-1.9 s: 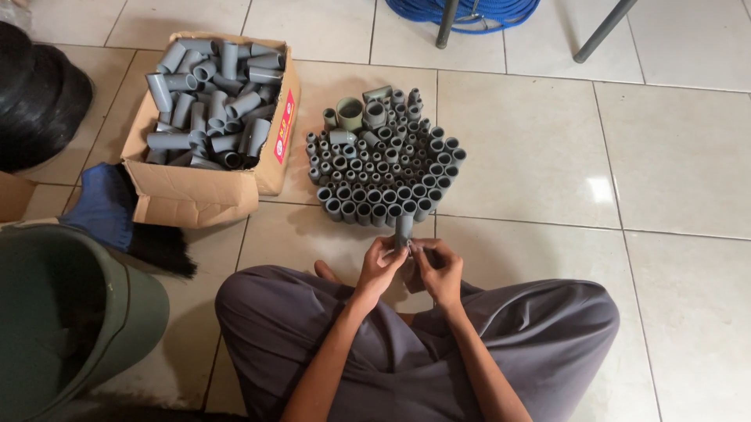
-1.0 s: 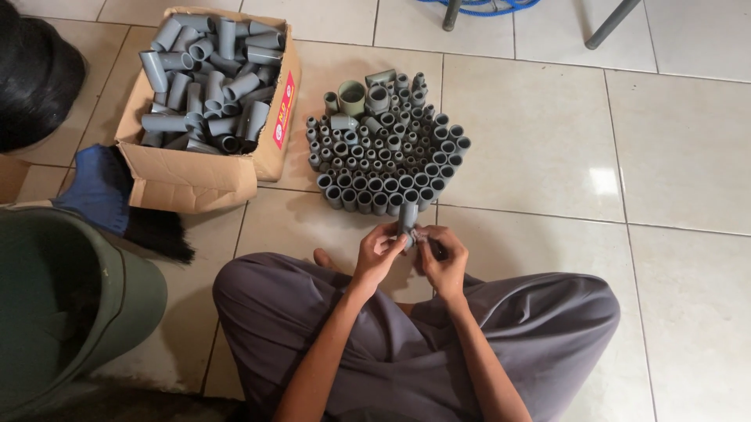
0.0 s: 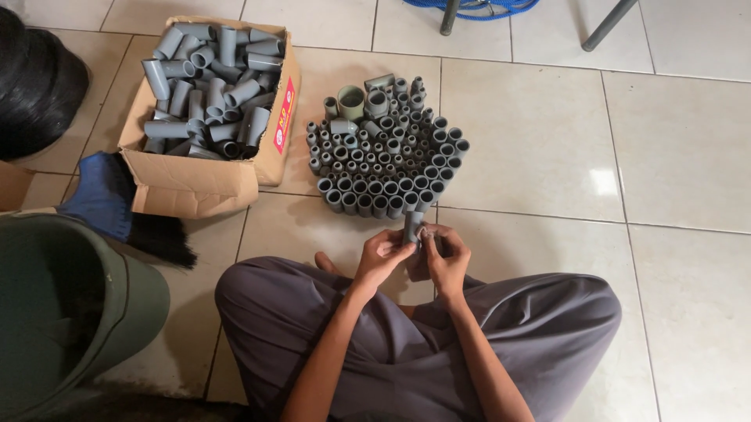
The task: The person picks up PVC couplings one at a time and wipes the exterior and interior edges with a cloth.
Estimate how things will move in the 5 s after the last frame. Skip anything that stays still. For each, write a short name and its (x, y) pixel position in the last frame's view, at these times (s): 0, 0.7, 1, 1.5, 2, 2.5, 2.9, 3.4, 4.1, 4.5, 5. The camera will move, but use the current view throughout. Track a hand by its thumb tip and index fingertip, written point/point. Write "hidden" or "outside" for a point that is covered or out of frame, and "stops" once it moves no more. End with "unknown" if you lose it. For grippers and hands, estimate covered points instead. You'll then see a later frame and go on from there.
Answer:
gray PVC coupling: (412, 230) (418, 239) (417, 238) (406, 229) (420, 243) (410, 235) (410, 243) (414, 246) (409, 238) (419, 246) (416, 240)
right hand: (426, 230)/(424, 228) (430, 229)/(430, 226) (425, 230)/(425, 228) (411, 243)/(414, 241) (433, 232)/(433, 233) (423, 240)/(422, 239) (423, 241)/(423, 239) (424, 240)/(424, 240) (416, 241)/(417, 239) (432, 235)/(430, 232) (426, 234)/(427, 232)

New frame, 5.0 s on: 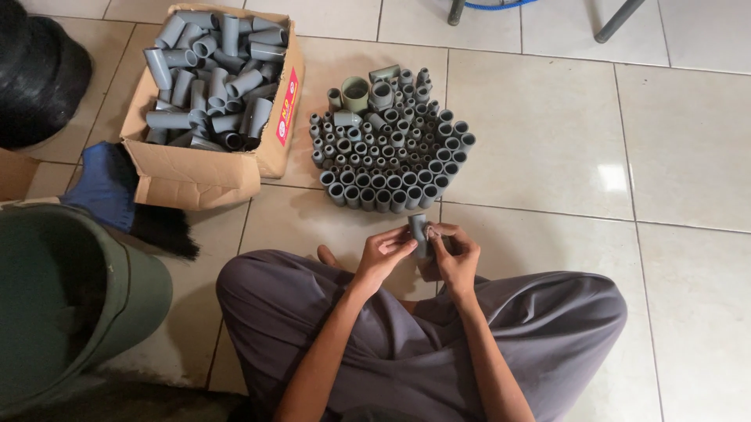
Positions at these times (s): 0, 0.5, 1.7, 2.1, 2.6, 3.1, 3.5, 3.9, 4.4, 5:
gray PVC coupling: (419, 236) (422, 235) (414, 235) (420, 241) (412, 232) (405, 228) (410, 232) (423, 240) (414, 236) (417, 256)
left hand: (420, 242)/(414, 225) (422, 251)/(414, 230) (420, 246)/(416, 228) (419, 246)/(416, 236) (418, 241)/(415, 228) (402, 224)/(398, 226) (420, 241)/(411, 234) (423, 242)/(418, 231) (409, 233)/(413, 221) (415, 242)/(398, 214)
right hand: (429, 231)/(430, 228) (432, 230)/(433, 227) (426, 237)/(427, 236) (434, 230)/(434, 229) (423, 239)/(423, 237) (413, 246)/(415, 244) (421, 234)/(423, 232) (434, 229)/(433, 228) (424, 239)/(427, 234) (422, 240)/(423, 234)

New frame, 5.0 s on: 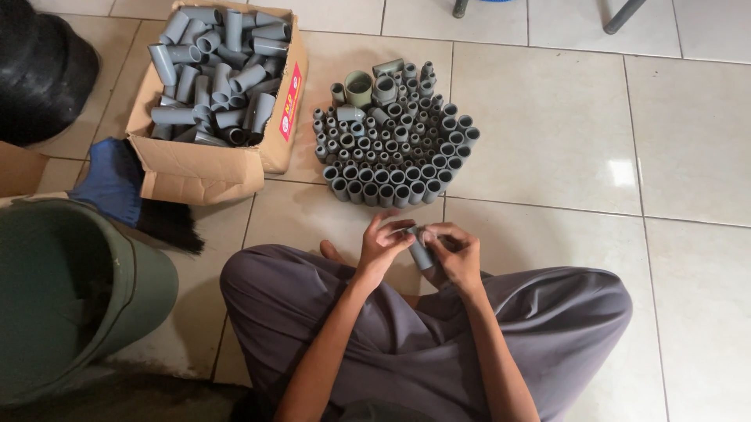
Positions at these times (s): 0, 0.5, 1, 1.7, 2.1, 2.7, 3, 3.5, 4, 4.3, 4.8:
gray PVC coupling: (419, 251) (406, 247) (398, 234) (402, 222) (402, 224) (391, 219) (398, 219) (399, 221) (393, 219) (392, 217) (400, 222)
pinkish-brown cloth: (437, 265) (432, 258) (419, 254) (419, 261) (413, 274) (407, 262) (407, 279) (408, 269) (403, 268) (404, 263) (405, 269)
left hand: (417, 237)/(400, 210) (413, 234)/(393, 200) (390, 215)/(391, 211) (408, 225)/(393, 211) (411, 231)/(396, 213) (399, 222)/(381, 200) (404, 223)/(388, 201) (406, 226)/(390, 202) (400, 224)/(384, 202) (397, 222)/(382, 201) (407, 228)/(392, 203)
right hand: (424, 235)/(425, 229) (421, 237)/(422, 231) (407, 241)/(403, 237) (423, 238)/(430, 239) (418, 239)/(415, 245) (398, 256)/(406, 233) (404, 253)/(397, 239) (413, 242)/(414, 241) (410, 235)/(400, 248) (412, 244)/(413, 236) (414, 248)/(405, 254)

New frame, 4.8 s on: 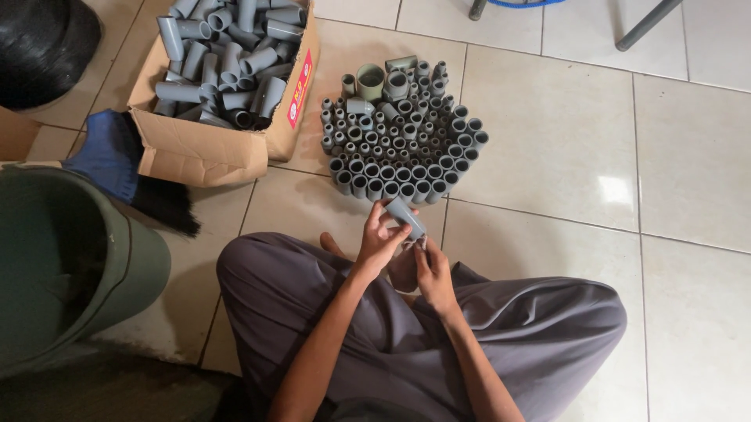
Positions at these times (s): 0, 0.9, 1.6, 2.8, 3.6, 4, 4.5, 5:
pinkish-brown cloth: (406, 267) (402, 281) (405, 276) (402, 286) (400, 290) (404, 298) (408, 297) (398, 301)
left hand: (412, 226)/(398, 200) (412, 229)/(401, 193) (408, 224)/(397, 201) (415, 236)/(403, 198) (415, 239)/(398, 199) (415, 235)/(399, 211) (419, 235)/(409, 208) (412, 228)/(406, 215)
right hand: (417, 246)/(407, 252) (417, 250)/(409, 246) (422, 243)/(420, 245) (414, 244)/(408, 252) (409, 244)/(401, 248) (412, 252)/(405, 254) (411, 251)/(409, 258) (409, 259)/(405, 255)

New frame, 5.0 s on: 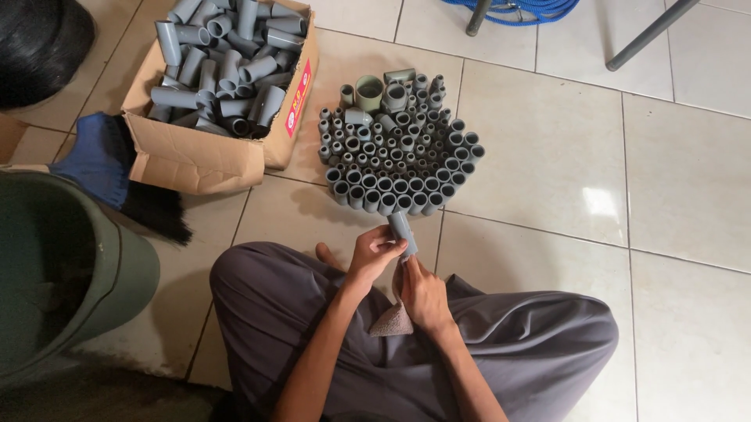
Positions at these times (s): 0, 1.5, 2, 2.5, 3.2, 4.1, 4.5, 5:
gray PVC coupling: (402, 236) (416, 235) (410, 232) (411, 236) (418, 233) (415, 242) (412, 238) (398, 220)
pinkish-brown cloth: (394, 313) (403, 312) (401, 308) (407, 311) (403, 304) (409, 312) (395, 313) (424, 304)
left hand: (409, 239)/(403, 226) (410, 242)/(409, 222) (407, 239)/(403, 221) (410, 244)/(421, 218) (415, 244)/(423, 232) (414, 248)/(414, 237) (415, 244)/(416, 228) (396, 228)/(397, 216)
right hand: (406, 271)/(402, 267) (415, 271)/(410, 282) (413, 266)/(409, 275) (406, 276)/(408, 282) (414, 266)/(409, 270) (408, 276)/(414, 283) (406, 273)/(395, 277) (422, 275)/(418, 272)

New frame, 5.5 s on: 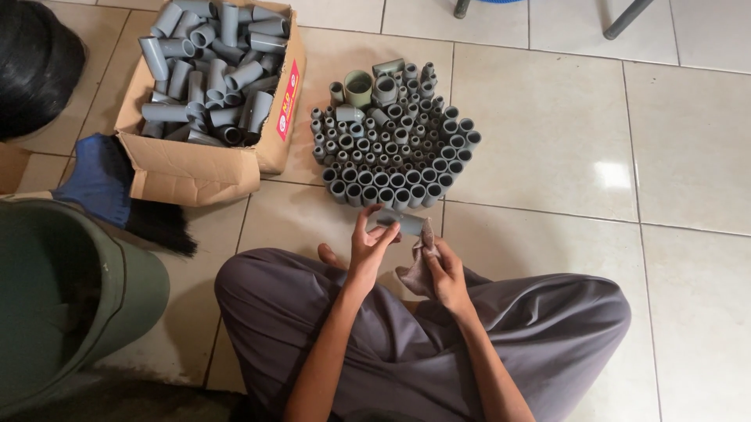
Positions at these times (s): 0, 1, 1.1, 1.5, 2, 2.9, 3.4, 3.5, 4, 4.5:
gray PVC coupling: (400, 223) (414, 233) (419, 233) (409, 228) (411, 231) (406, 233) (410, 234) (404, 233) (390, 219) (414, 237)
pinkish-brown cloth: (419, 270) (415, 300) (410, 312) (408, 307) (414, 303) (400, 312) (399, 316) (400, 315) (416, 282) (404, 278)
left hand: (397, 223)/(382, 201) (413, 240)/(414, 210) (418, 245)/(420, 212) (409, 254)/(414, 219) (412, 242)/(403, 218) (413, 239)/(407, 224) (411, 239)/(409, 220) (412, 243)/(407, 225) (392, 222)/(383, 206) (421, 242)/(412, 219)
right hand: (428, 248)/(418, 248) (403, 269)/(406, 288) (412, 268)/(415, 285) (413, 260)/(410, 271) (408, 264)/(411, 268) (407, 267)/(407, 278) (410, 264)/(406, 278) (405, 268)/(402, 280) (443, 239)/(420, 242) (425, 244)/(434, 233)

